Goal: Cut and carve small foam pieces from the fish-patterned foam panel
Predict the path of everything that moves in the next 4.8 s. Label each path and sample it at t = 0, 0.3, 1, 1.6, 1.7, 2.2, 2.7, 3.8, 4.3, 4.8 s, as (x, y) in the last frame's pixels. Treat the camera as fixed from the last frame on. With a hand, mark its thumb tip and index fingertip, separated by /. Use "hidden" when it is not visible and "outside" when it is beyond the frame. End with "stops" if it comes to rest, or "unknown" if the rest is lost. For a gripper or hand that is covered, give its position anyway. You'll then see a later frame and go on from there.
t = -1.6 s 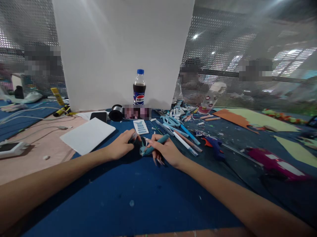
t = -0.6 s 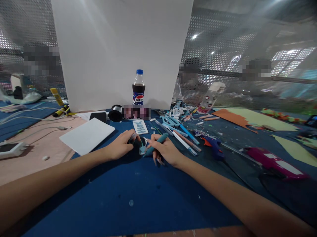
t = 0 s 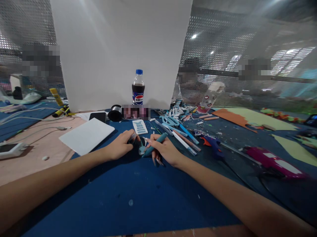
teal pen-shaped craft knife: (155, 145) (156, 143) (162, 136) (165, 136) (164, 135) (163, 137) (162, 139) (160, 141) (160, 138) (160, 138)
left hand: (129, 147)/(137, 142) (129, 147)/(137, 142) (129, 149)/(139, 136) (136, 160)/(139, 142) (137, 161)/(139, 145) (136, 156)/(137, 142) (128, 153)/(136, 148) stops
right hand: (146, 139)/(151, 147) (147, 139)/(151, 147) (157, 130)/(161, 138) (160, 130)/(161, 137) (159, 130)/(161, 137) (157, 132)/(161, 139) (154, 135)/(158, 142) (152, 137)/(159, 144) (153, 134)/(158, 140) (153, 133)/(157, 139)

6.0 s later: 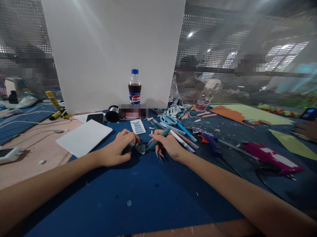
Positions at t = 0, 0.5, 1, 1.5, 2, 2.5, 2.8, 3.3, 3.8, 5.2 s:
small light-blue triangular foam piece: (141, 149) (141, 148) (141, 149) (141, 149) (141, 149) (141, 147) (139, 143) stops
left hand: (126, 152)/(133, 148) (126, 152)/(133, 148) (126, 153)/(133, 149) (127, 153)/(132, 148) (131, 154)/(134, 142) (136, 155)/(134, 140) (131, 147)/(133, 137) (135, 148)/(133, 136) (133, 146)/(131, 138) (134, 147)/(129, 139)
right hand: (150, 134)/(156, 140) (150, 134)/(155, 140) (151, 133)/(155, 140) (150, 136)/(155, 142) (153, 132)/(157, 139) (154, 131)/(159, 138) (157, 128)/(158, 137) (156, 128)/(158, 136) (157, 129)/(160, 137) (146, 134)/(147, 139)

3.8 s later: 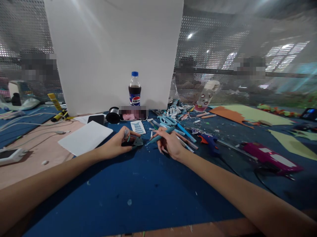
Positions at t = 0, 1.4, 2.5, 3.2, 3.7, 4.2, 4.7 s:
teal pen-shaped craft knife: (160, 136) (152, 137) (149, 140) (143, 146) (152, 138) (156, 139) (165, 135)
small light-blue triangular foam piece: (138, 142) (138, 142) (131, 146) (131, 152) (138, 141) (134, 142) (132, 139)
left hand: (133, 147)/(132, 139) (135, 147)/(130, 140) (133, 141)/(123, 134) (134, 147)/(131, 139) (136, 146)/(129, 137) (135, 147)/(127, 140) (132, 143)/(122, 134)
right hand: (156, 130)/(159, 138) (145, 135)/(147, 140) (146, 136)/(148, 142) (144, 139)/(146, 144) (147, 134)/(150, 139) (149, 136)/(152, 144) (156, 129)/(153, 134)

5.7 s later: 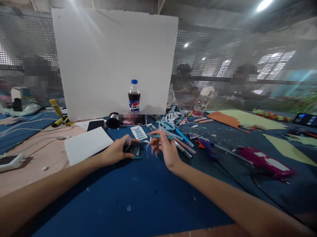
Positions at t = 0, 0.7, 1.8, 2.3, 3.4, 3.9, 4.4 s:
teal pen-shaped craft knife: (161, 136) (148, 141) (147, 150) (137, 153) (138, 150) (157, 132) (159, 132)
small light-blue triangular foam piece: (135, 151) (112, 174) stops
left hand: (136, 154)/(131, 147) (133, 150)/(131, 148) (133, 139)/(138, 141) (131, 139)/(137, 141) (116, 127)/(124, 131) (118, 129)/(125, 133) (122, 131)/(127, 134)
right hand: (159, 131)/(153, 136) (150, 137)/(149, 140) (140, 146)/(146, 158) (135, 153)/(139, 159) (138, 160)/(143, 153) (153, 132)/(158, 133) (161, 138)/(163, 140)

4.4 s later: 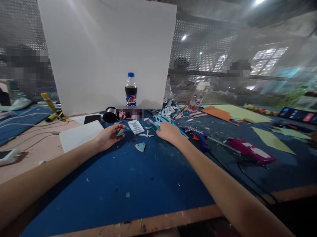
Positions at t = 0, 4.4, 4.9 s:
teal pen-shaped craft knife: (156, 125) hidden (171, 136)
left hand: (120, 124)/(125, 127) (135, 129)/(136, 122) unknown
right hand: (158, 131)/(160, 133) (163, 136)/(159, 127) (167, 121)/(166, 119)

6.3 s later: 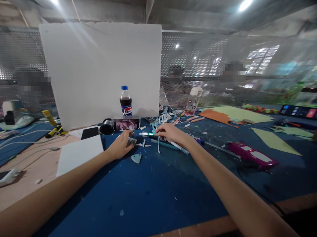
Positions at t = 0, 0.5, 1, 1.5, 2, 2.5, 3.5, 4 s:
green pen-shaped tool: (153, 134) (153, 136) (153, 137) (150, 137) (152, 137) (147, 136) (140, 139) (148, 147)
left hand: (133, 142)/(133, 133) (130, 144)/(132, 133) (136, 147)/(138, 132) (135, 144)/(136, 132) (134, 140)/(137, 135) (125, 132)/(126, 125) (134, 142)/(134, 145) (135, 143)/(137, 141)
right hand: (157, 133)/(155, 136) (159, 134)/(157, 136) (158, 135)/(156, 137) (156, 135)/(155, 137) (155, 135)/(154, 138) (147, 130)/(149, 142) (138, 133)/(142, 144) (145, 136)/(147, 143)

